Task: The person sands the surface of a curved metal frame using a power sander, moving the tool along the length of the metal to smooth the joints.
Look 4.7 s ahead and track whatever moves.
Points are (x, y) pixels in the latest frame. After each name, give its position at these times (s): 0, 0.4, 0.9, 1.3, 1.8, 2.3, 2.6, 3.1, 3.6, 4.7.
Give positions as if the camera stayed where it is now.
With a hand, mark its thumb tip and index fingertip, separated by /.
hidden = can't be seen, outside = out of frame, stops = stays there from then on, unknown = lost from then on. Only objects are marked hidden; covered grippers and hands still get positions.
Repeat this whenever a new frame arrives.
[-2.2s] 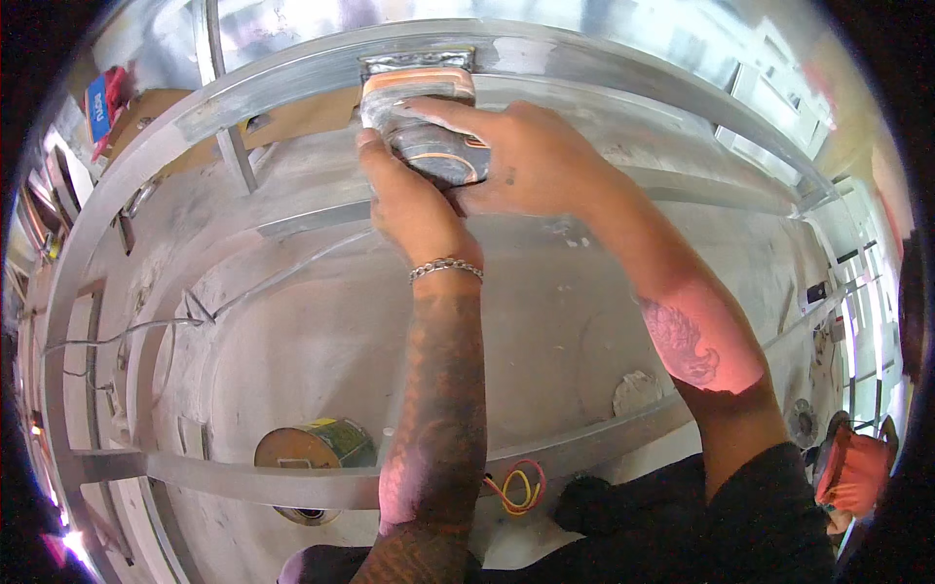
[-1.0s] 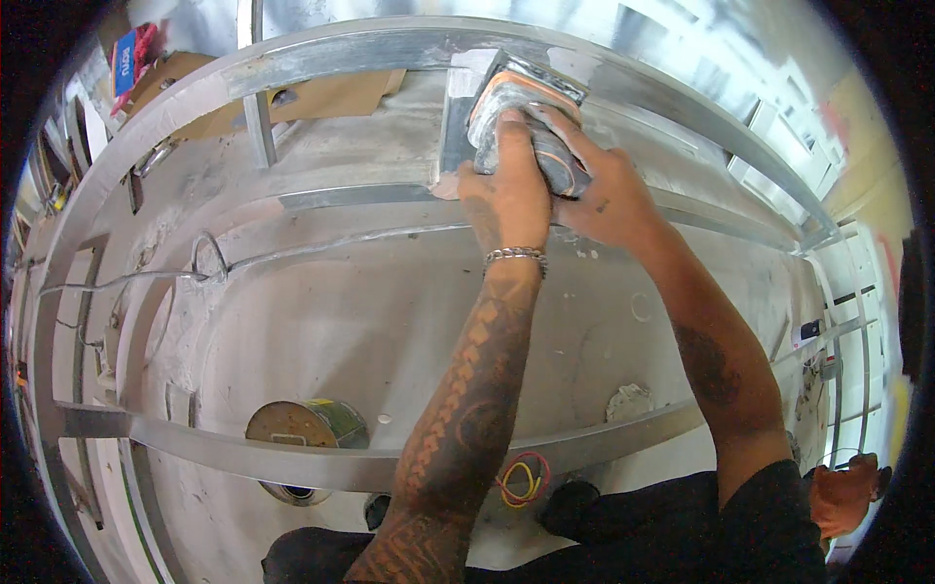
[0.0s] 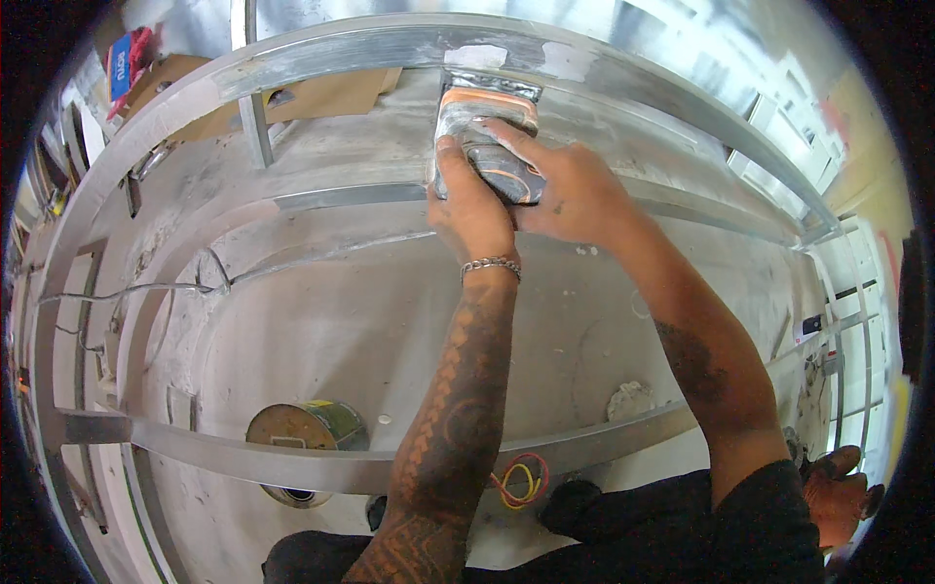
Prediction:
gray and orange power sander: (488, 134) (487, 131) (495, 125) (498, 123) (497, 119) (495, 135) (486, 136) (475, 133) (471, 132) (468, 130)
left hand: (433, 138)/(465, 143) (435, 137)/(457, 148) (450, 126)/(471, 141) (456, 125)/(464, 147) (455, 121)/(465, 148) (478, 136)/(469, 161) (492, 132)/(463, 162) (518, 136)/(455, 156) (521, 138)/(444, 153) (518, 137)/(439, 154)
right hand: (508, 213)/(487, 117) (507, 215)/(485, 126) (515, 207)/(499, 113) (516, 203)/(503, 109) (519, 201)/(504, 109) (514, 218)/(508, 124) (495, 220)/(516, 125) (464, 212)/(522, 140) (449, 216)/(521, 146) (447, 215)/(526, 146)

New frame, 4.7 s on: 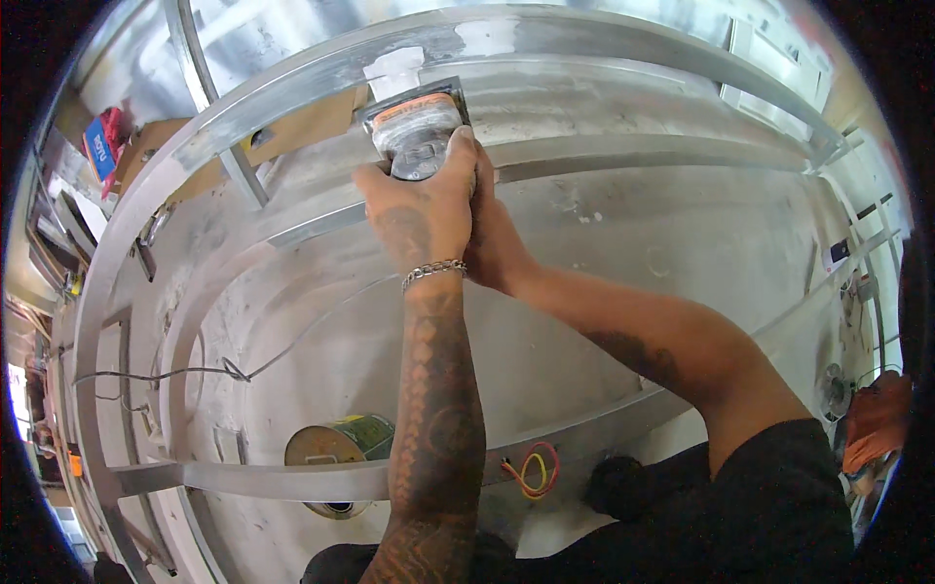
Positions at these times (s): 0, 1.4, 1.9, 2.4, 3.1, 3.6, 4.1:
left hand: (464, 131)/(398, 166) (467, 131)/(396, 166) (468, 127)/(398, 160) (462, 113)/(394, 150) (454, 118)/(386, 153) (440, 122)/(379, 164) (454, 123)/(387, 159)
right hand: (422, 222)/(483, 135) (425, 221)/(481, 127) (424, 218)/(483, 125) (413, 216)/(480, 116) (414, 214)/(473, 121) (405, 216)/(460, 129) (416, 211)/(472, 126)

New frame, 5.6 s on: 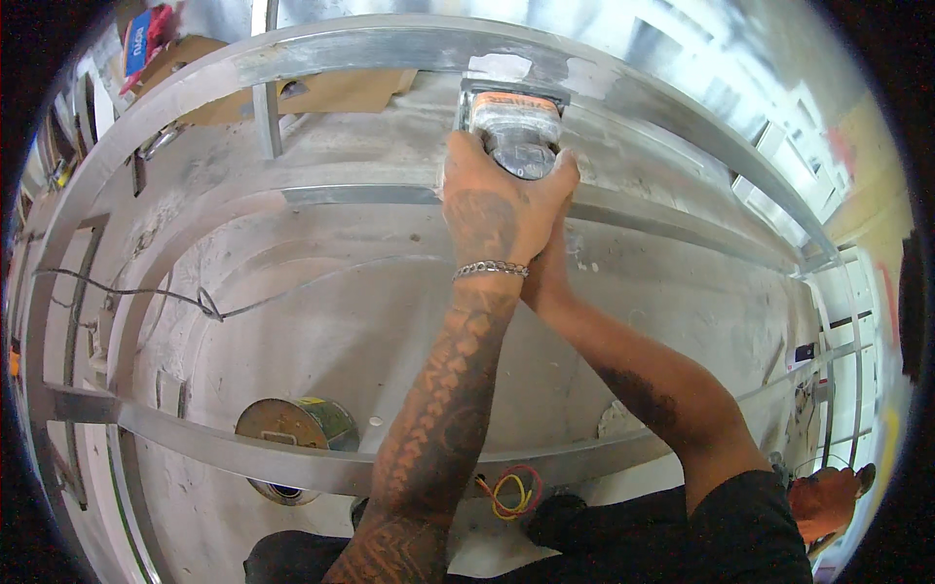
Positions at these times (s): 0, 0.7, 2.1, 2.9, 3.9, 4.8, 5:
gray and orange power sander: (516, 131) (517, 123) (511, 128) (493, 137) (500, 137) (522, 132) (510, 148)
left hand: (569, 156)/(482, 145) (571, 146)/(481, 139) (564, 152)/(480, 144) (534, 161)/(454, 155) (543, 161)/(469, 158) (570, 165)/(490, 149) (561, 173)/(481, 161)
right hand: (501, 208)/(523, 167) (497, 200)/(508, 163) (561, 182)/(497, 167) (458, 214)/(531, 165) (465, 213)/(543, 162) (484, 215)/(519, 179) (489, 215)/(519, 184)

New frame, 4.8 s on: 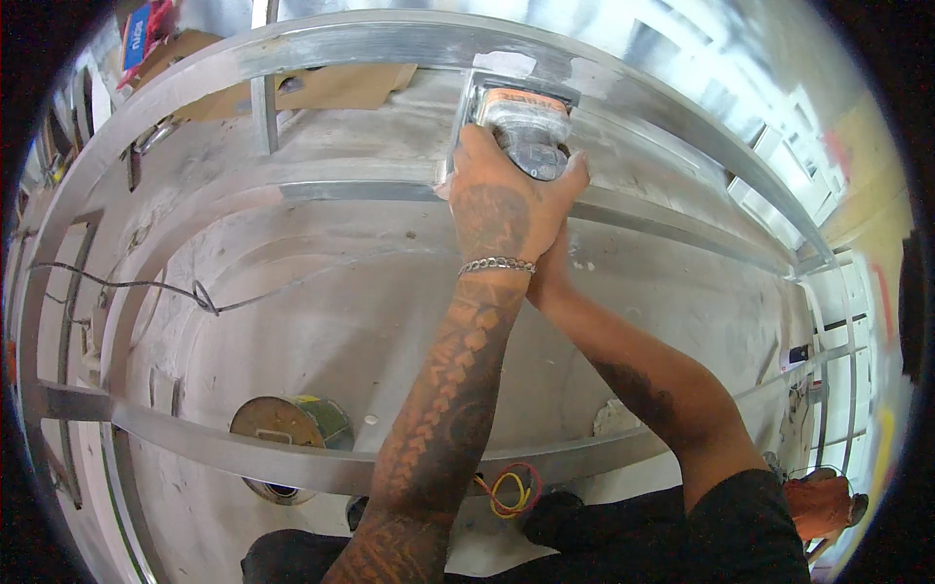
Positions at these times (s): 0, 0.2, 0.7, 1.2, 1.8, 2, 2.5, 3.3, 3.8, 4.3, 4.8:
gray and orange power sander: (526, 128) (514, 144) (506, 146) (503, 141) (508, 132) (504, 127) (504, 129) (503, 146) (506, 146) (498, 142) (485, 140)
left hand: (574, 161)/(495, 144) (565, 169)/(485, 156) (557, 166)/(474, 160) (550, 163)/(470, 154) (557, 153)/(475, 146) (557, 151)/(473, 145) (553, 151)/(475, 145) (547, 166)/(472, 160) (552, 167)/(478, 159) (547, 158)/(471, 156) (531, 151)/(458, 157)
right hand: (487, 211)/(522, 176) (492, 211)/(521, 181) (475, 222)/(543, 168) (489, 209)/(533, 174) (472, 215)/(550, 157) (508, 184)/(512, 157) (480, 199)/(529, 150) (497, 196)/(525, 168) (492, 205)/(523, 171) (467, 222)/(537, 162) (460, 224)/(532, 159)

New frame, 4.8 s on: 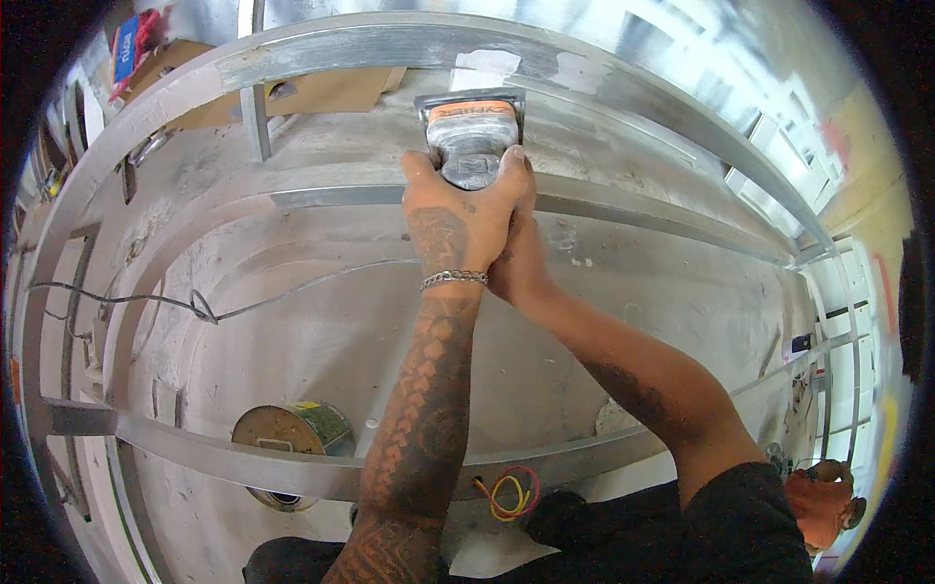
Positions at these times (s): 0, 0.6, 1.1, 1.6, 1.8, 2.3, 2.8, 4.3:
gray and orange power sander: (472, 140) (470, 140) (499, 143) (478, 136) (470, 133) (475, 135) (486, 136) (478, 127)
left hand: (519, 150)/(445, 160) (510, 150)/(443, 163) (548, 166)/(470, 161) (523, 148)/(450, 156) (513, 143)/(443, 156) (520, 147)/(442, 156) (535, 147)/(458, 155) (529, 136)/(452, 145)
right hand: (451, 227)/(522, 157) (449, 221)/(521, 155) (463, 223)/(551, 158) (454, 220)/(525, 156) (449, 221)/(529, 146) (451, 219)/(534, 149) (463, 209)/(531, 155) (455, 212)/(534, 142)

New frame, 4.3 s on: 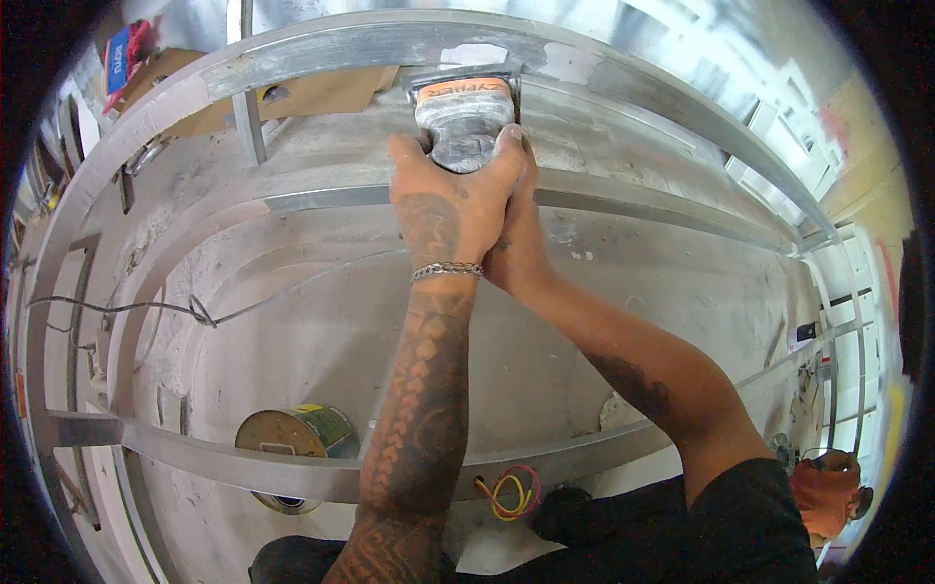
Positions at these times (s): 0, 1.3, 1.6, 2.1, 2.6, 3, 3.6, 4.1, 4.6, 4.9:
gray and orange power sander: (465, 124) (459, 131) (468, 139) (463, 127) (462, 135) (452, 123) (458, 133) (464, 121) (446, 116) (454, 121)
left hand: (516, 131)/(438, 143) (500, 136)/(433, 155) (513, 150)/(442, 162) (508, 134)/(441, 147) (502, 143)/(436, 161) (493, 126)/(430, 147) (497, 143)/(428, 160) (510, 127)/(434, 141) (479, 115)/(418, 143) (498, 125)/(426, 147)
right hand: (446, 211)/(523, 136) (444, 221)/(517, 139) (452, 224)/(526, 150) (449, 216)/(524, 135) (447, 219)/(519, 143) (437, 214)/(513, 127) (448, 219)/(514, 142) (449, 210)/(525, 126) (434, 207)/(506, 114) (442, 211)/(516, 125)

